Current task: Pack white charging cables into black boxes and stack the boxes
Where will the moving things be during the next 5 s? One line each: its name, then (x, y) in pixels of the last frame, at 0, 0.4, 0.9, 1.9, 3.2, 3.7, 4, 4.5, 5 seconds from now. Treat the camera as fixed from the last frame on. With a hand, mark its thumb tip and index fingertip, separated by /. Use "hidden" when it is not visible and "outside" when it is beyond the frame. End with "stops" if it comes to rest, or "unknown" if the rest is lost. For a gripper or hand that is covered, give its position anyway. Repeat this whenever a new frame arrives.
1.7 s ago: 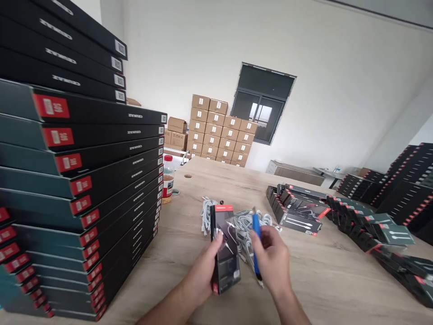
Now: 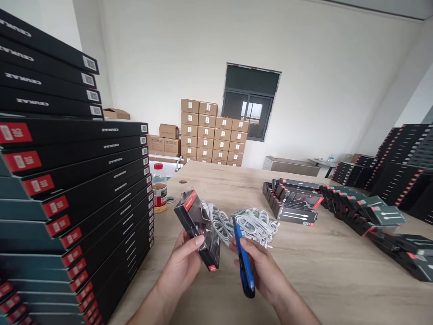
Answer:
black and red cable box: (199, 229) (201, 228) (223, 272) (230, 256) (225, 252) (218, 246) (244, 267) (232, 265) (224, 273)
blue utility knife: (244, 259) (232, 267) (254, 240) (248, 235) (240, 239) (237, 239) (264, 218) (316, 267) (342, 277)
clear plastic wrap: (200, 227) (202, 225) (219, 276) (228, 262) (228, 256) (220, 250) (245, 263) (231, 265) (224, 276)
left hand: (204, 233)/(204, 217) (212, 247)/(216, 218) (222, 240)/(239, 255) (225, 233)/(238, 254) (217, 230)/(232, 247) (213, 228)/(227, 245) (234, 246)/(244, 266) (230, 240)/(244, 256) (216, 237)/(237, 258)
right hand: (241, 237)/(236, 242) (232, 246)/(225, 246) (250, 240)/(252, 234) (244, 236)/(246, 235) (236, 244)/(239, 243) (235, 245)/(237, 244) (263, 217)/(267, 220) (304, 251)/(308, 250) (248, 234)/(243, 225)

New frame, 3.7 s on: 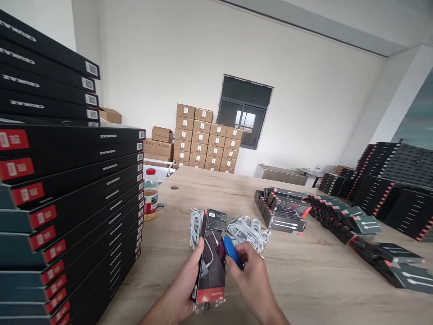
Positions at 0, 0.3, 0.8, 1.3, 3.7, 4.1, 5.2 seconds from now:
black and red cable box: (211, 257) (237, 280) (224, 278) (217, 287) hidden (234, 253) (209, 261)
blue utility knife: (231, 250) (258, 228) (307, 279) (332, 289) stops
clear plastic wrap: (211, 262) (236, 275) (222, 279) (214, 291) outside outside hidden
left hand: (206, 238)/(220, 256) (228, 258)/(237, 279) (224, 251)/(237, 268) (210, 248)/(230, 271) unknown
right hand: (228, 256)/(230, 256) (257, 227)/(261, 230) (295, 262)/(299, 261) (242, 245)/(237, 236) unknown

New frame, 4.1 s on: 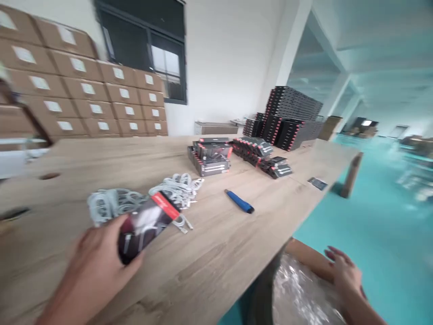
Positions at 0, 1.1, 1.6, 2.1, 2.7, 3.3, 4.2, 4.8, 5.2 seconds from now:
black and red cable box: (147, 226) (99, 257) (103, 263) (118, 252) (107, 246) (107, 241) (99, 260) (93, 256) (104, 255)
coiled white charging cable: hidden hidden hidden hidden hidden hidden (137, 233) (187, 190) hidden
left hand: (131, 243)/(127, 219) (113, 265)/(129, 223) (126, 267)/(140, 231) (127, 257)/(145, 226) (116, 246)/(128, 220) (114, 241)/(115, 217) (111, 258)/(117, 224) (110, 253)/(107, 221) (120, 258)/(114, 218)
right hand: (328, 239)/(325, 236) (120, 245)/(104, 245) (128, 261)/(107, 254) (134, 250)/(118, 246) (122, 245)/(126, 218) (139, 232)/(115, 230) (163, 214)/(159, 215) (180, 187)/(178, 182) (132, 228)/(122, 227)

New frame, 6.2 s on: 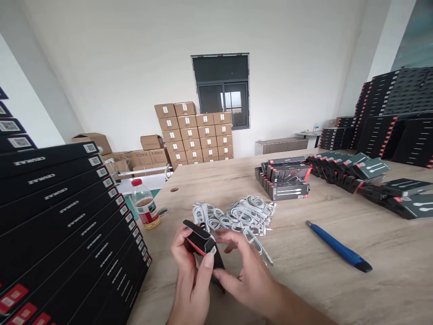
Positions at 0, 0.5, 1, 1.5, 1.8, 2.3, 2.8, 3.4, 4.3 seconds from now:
black and red cable box: (204, 249) (220, 257) (222, 266) (223, 266) (224, 252) (215, 222) outside outside outside
left hand: (203, 248)/(189, 231) (202, 251)/(206, 238) (204, 264)/(208, 251) (202, 265)/(213, 256) (217, 266)/(205, 229) (185, 269)/(198, 234) outside (193, 226)/(203, 206) (221, 250)/(227, 249)
right hand: (221, 271)/(220, 239) (236, 248)/(226, 235) (236, 252)/(228, 248) (236, 256)/(225, 255) (241, 232)/(236, 225) (248, 223)/(244, 217) (233, 239)/(228, 233) (239, 230)/(231, 231) (274, 200)/(268, 189)

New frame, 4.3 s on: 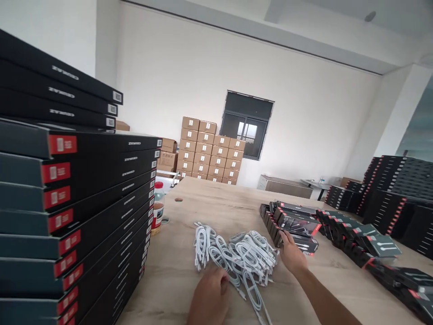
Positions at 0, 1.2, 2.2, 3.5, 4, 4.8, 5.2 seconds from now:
blue utility knife: hidden (330, 285) (233, 285) (252, 266) (257, 269) (238, 286) (278, 265)
black and red cable box: (298, 242) (225, 268) (210, 255) (228, 293) (224, 267) (211, 252) (225, 263)
clear plastic wrap: (298, 242) (225, 268) (210, 255) (228, 293) (224, 266) (211, 252) (225, 263)
left hand: (223, 285)/(230, 286) (217, 249)/(233, 253) (203, 247)/(216, 245) (227, 261)/(239, 281) (223, 255)/(230, 258) (225, 265)/(223, 252) (240, 283)/(238, 267)
right hand: (282, 245)/(278, 231) (324, 289)/(328, 290) (239, 294)/(233, 275) (257, 272)/(256, 257) (257, 275)/(255, 259) (238, 297)/(234, 287) (274, 256)/(274, 259)

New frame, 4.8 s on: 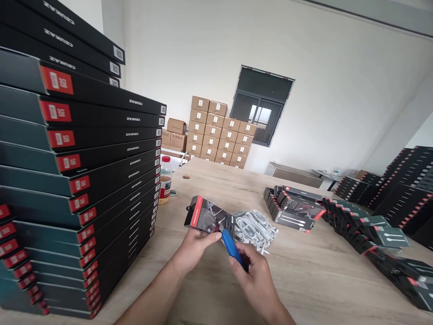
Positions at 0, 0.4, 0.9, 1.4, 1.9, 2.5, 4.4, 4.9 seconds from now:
blue utility knife: (233, 249) (272, 238) (244, 252) (242, 242) (259, 235) (247, 280) (331, 321) (331, 321)
black and red cable box: (210, 219) (222, 229) (212, 219) (222, 233) (224, 251) (210, 249) (200, 229) (214, 241)
clear plastic wrap: (210, 219) (222, 229) (212, 219) (222, 233) (224, 251) (210, 249) (193, 266) (196, 278)
left hand: (222, 231)/(222, 221) (234, 246)/(234, 234) (228, 233)/(224, 224) (234, 257)/(236, 240) (219, 239)/(226, 244) (210, 225)/(223, 237) (185, 208)/(208, 216) (204, 213)/(224, 225)
right hand: (232, 257)/(229, 250) (270, 229)/(269, 232) (238, 248)/(237, 246) (244, 244)/(243, 237) (259, 241)/(257, 237) (251, 277)/(243, 279) unknown

